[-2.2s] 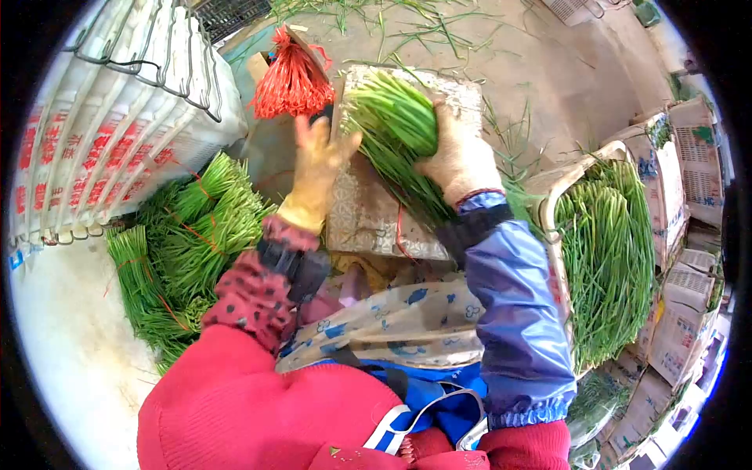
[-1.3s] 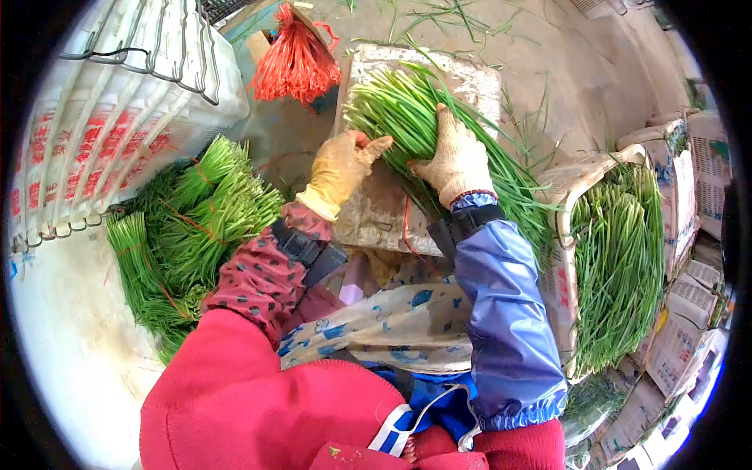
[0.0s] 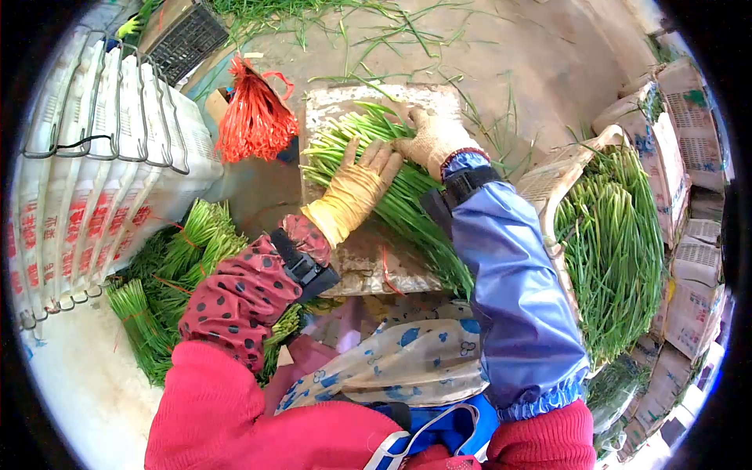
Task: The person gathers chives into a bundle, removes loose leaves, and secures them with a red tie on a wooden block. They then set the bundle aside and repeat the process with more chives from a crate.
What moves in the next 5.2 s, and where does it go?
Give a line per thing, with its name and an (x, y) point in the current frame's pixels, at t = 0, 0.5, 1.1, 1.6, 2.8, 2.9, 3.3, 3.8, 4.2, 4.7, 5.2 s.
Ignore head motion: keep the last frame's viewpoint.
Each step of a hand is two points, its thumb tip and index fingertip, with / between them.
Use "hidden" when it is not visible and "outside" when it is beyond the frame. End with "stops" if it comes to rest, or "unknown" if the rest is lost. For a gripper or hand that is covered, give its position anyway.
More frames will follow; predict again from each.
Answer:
thick bundle of green chives: (399, 186) (404, 195) (392, 191) (393, 197) (459, 220) (450, 210) (415, 203) (423, 201) (425, 198) (439, 199) (444, 200)
red plastic tie: (384, 261) (384, 261) (384, 261) (389, 192) hidden hidden (378, 259) (370, 247) (363, 221) (383, 163) (377, 166)
left hand: (377, 178)/(396, 153) (377, 175)/(402, 143) (383, 168)/(390, 148) (382, 174)/(390, 150) (351, 202)/(364, 181) (334, 233)/(349, 216) (359, 271)/(373, 269) (360, 263)/(364, 255) (360, 225)/(359, 233) (399, 160)/(384, 181) (399, 152)/(385, 176)
right hand: (407, 137)/(416, 119) (415, 177)/(409, 172) (413, 140)/(418, 137) (394, 138)/(394, 132) (406, 146)/(405, 144) (407, 140)/(406, 143) (401, 145)/(402, 132) (397, 144)/(403, 133) (399, 145)/(409, 131) (404, 145)/(416, 129) (397, 151)/(407, 129)

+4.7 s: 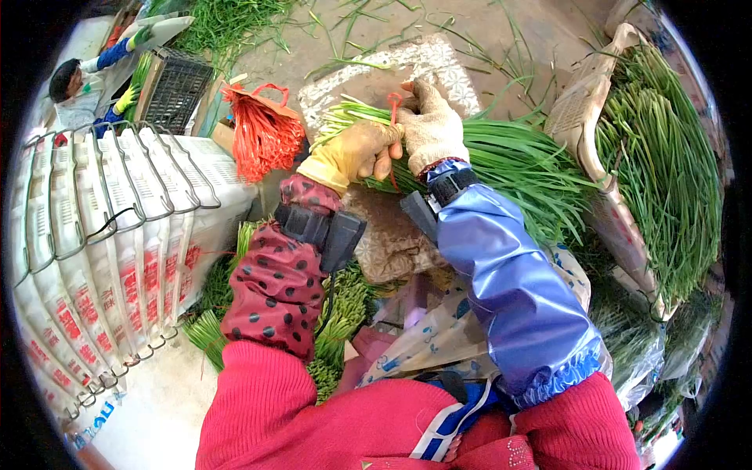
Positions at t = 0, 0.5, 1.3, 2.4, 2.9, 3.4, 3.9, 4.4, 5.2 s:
thick bundle of green chives: (458, 155) (466, 154) (481, 160) (475, 187) (487, 175) (491, 183) outside (456, 145) (423, 173)
red plastic tie: (392, 135) (390, 140) (400, 132) (385, 168) hidden hidden hidden hidden (363, 189)
left hand: (401, 127)/(394, 154) (400, 120)/(394, 148) (417, 126)/(401, 81) (394, 195)/(398, 185) (378, 198)/(382, 182) (367, 178)/(367, 154) (365, 164)/(360, 137) (326, 193)/(315, 166) (374, 183)/(360, 160)
right hand: (401, 110)/(409, 89) (399, 118)/(402, 92) (398, 109)/(400, 101) (566, 260)/(575, 244) (522, 251)/(514, 208) (498, 195)/(496, 181) (466, 194)/(467, 184) (531, 211)/(531, 199) (361, 179)/(365, 170)

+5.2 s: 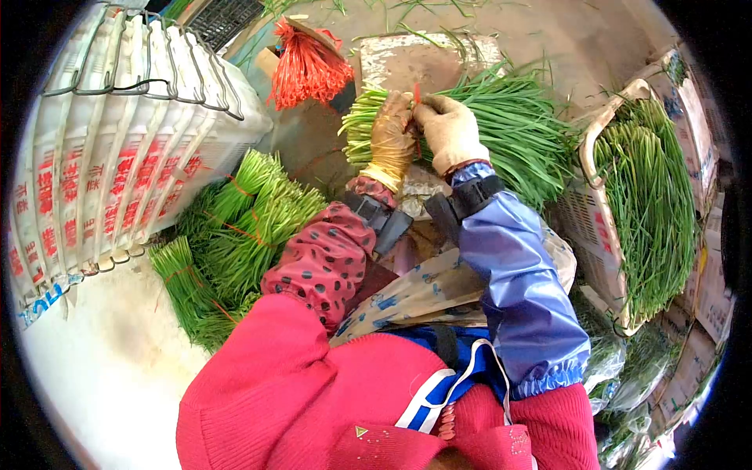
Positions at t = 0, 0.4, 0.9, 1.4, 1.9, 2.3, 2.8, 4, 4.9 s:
thick bundle of green chives: (464, 123) (474, 124) (440, 129) (457, 133) (484, 143) (469, 139) (183, 269) (222, 307) (296, 226)
red plastic tie: (416, 117) (404, 121) (389, 127) (414, 160) (365, 224) (309, 301) (239, 401) (215, 303) hidden
left hand: (417, 124)/(413, 101) (380, 128)/(389, 91) (415, 150)/(407, 107) (411, 133)/(413, 108) (453, 171)/(481, 102) (459, 133)/(455, 115) (261, 264)/(192, 182) (216, 304)/(231, 277) (276, 212)/(260, 195)
right hand: (419, 108)/(420, 106) (401, 93)/(404, 95) (405, 133)/(406, 125) (417, 201)/(418, 196) (452, 259)/(454, 234) (452, 245)/(447, 231) (417, 237)/(412, 227) stops

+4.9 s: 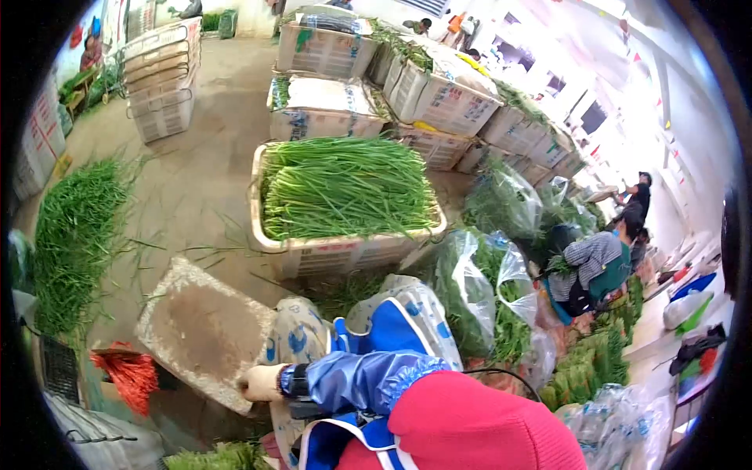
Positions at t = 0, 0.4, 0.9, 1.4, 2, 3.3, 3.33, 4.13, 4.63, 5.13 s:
thick bundle of green chives: (217, 459) (211, 454) outside outside (191, 462) stops
red plastic tie: hidden hidden outside (186, 469) (180, 355) hidden hidden hidden hidden hidden
handful of green chives: hidden hidden hidden (337, 181) (308, 177) (344, 168) (344, 170) (369, 173) (465, 121) (446, 240)
left hand: (206, 467)/(189, 467) (205, 448)/(188, 452) outside outside (273, 195)/(261, 198) (332, 193)/(314, 185) (326, 188)/(308, 182) (310, 202)/(304, 189) (326, 200)/(320, 187) (376, 259)/(424, 269)
right hand: (248, 395)/(248, 392) (254, 397)/(250, 396) (255, 382)/(247, 375) (308, 216)/(314, 173) (282, 196)/(281, 175) (332, 171)/(332, 152) (333, 171)/(333, 152) (335, 187)/(331, 170) (482, 83)/(487, 76) (416, 290)/(414, 257)

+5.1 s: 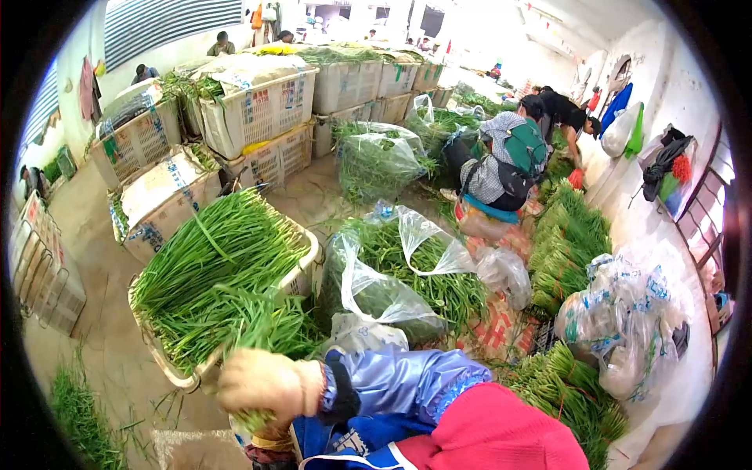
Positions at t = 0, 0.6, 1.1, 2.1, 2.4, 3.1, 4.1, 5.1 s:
handful of green chives: (261, 347) (213, 365) (137, 220) (184, 278) (229, 306) (267, 397) (287, 451) (293, 465)
left hand: (232, 389)/(282, 361) (203, 378)/(220, 341) (196, 294)/(188, 278) (242, 362)/(229, 338) (232, 370)/(262, 340) (284, 424)/(296, 407) outside outside
right hand: (262, 426)/(231, 406) (314, 405)/(251, 365) (172, 283)/(175, 227) (183, 281)/(191, 268) (222, 326)/(204, 312) (302, 409)/(290, 417) (292, 389)/(295, 380) (304, 373)/(306, 369)

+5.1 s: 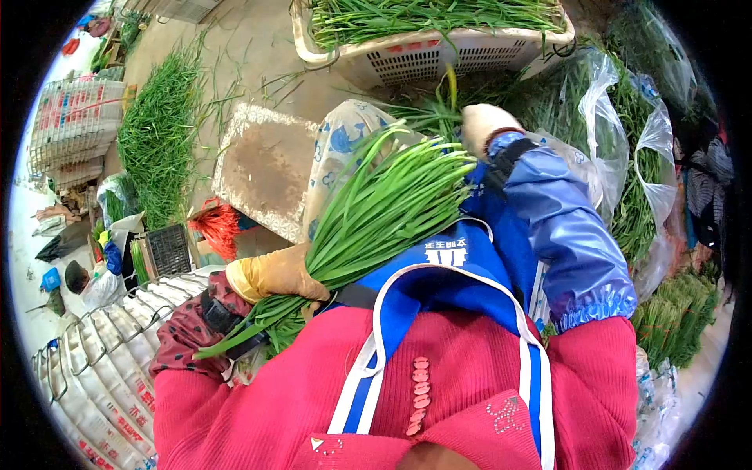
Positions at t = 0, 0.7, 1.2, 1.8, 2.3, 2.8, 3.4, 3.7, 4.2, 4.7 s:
handful of green chives: (370, 217) (342, 198) (368, 188) (377, 177) (384, 166) (387, 171) (382, 170) (385, 165) (373, 173) (386, 154)
left hand: (328, 293)/(346, 273) (298, 246)/(320, 185) (320, 252)/(317, 197) (327, 227)/(328, 183) (339, 224)/(328, 181) (339, 216)/(334, 169) (336, 221)/(330, 162) (336, 221)/(330, 159) (337, 217)/(333, 158) (330, 223)/(339, 186)
right hand: (469, 127)/(472, 125) (450, 201)/(422, 125) (538, 107)/(526, 73) unknown

